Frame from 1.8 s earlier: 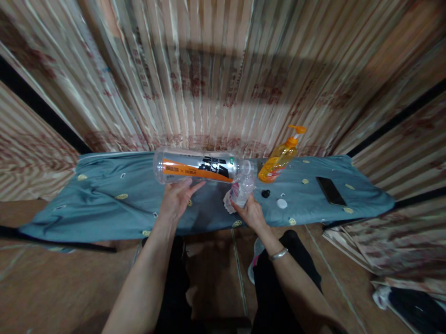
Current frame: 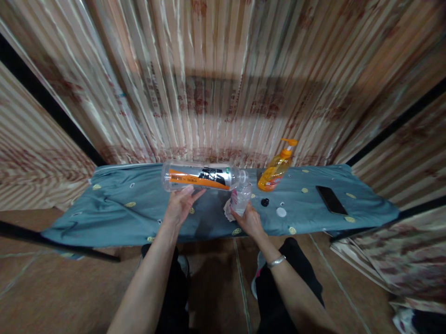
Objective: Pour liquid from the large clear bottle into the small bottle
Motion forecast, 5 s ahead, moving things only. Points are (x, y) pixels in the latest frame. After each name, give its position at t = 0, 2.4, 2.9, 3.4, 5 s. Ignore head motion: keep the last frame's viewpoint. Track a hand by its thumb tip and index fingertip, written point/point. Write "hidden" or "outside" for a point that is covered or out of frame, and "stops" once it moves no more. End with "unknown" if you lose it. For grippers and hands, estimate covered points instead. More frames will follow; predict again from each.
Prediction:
left hand: (193, 187)/(189, 180) (201, 187)/(196, 181) stops

